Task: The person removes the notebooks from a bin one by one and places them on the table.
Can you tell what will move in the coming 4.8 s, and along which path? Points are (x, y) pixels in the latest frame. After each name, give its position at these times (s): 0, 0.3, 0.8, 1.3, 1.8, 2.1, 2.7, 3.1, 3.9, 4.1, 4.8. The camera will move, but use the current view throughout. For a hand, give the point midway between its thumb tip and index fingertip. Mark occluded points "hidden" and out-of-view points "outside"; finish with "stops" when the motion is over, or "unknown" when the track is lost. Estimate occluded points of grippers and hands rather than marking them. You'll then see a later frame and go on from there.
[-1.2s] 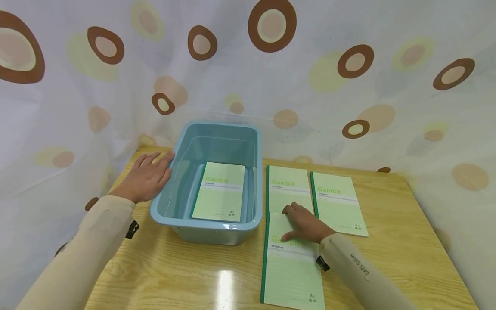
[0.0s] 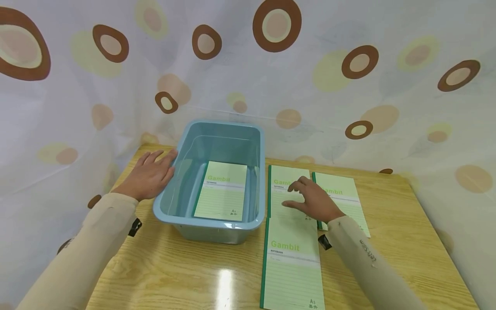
right hand: (290, 197) (286, 175) (260, 139) (232, 142) (223, 153) (225, 157) (225, 177) (226, 178) (225, 177) (224, 177) (221, 168)

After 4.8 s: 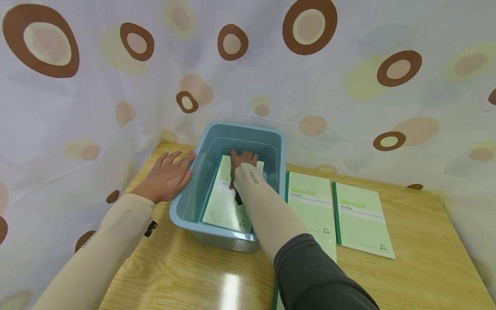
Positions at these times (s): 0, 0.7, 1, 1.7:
light green Gambit notebook: (233, 192) (239, 173) (244, 166) (312, 124)
right hand: (238, 171) (239, 149) (242, 140) (335, 97)

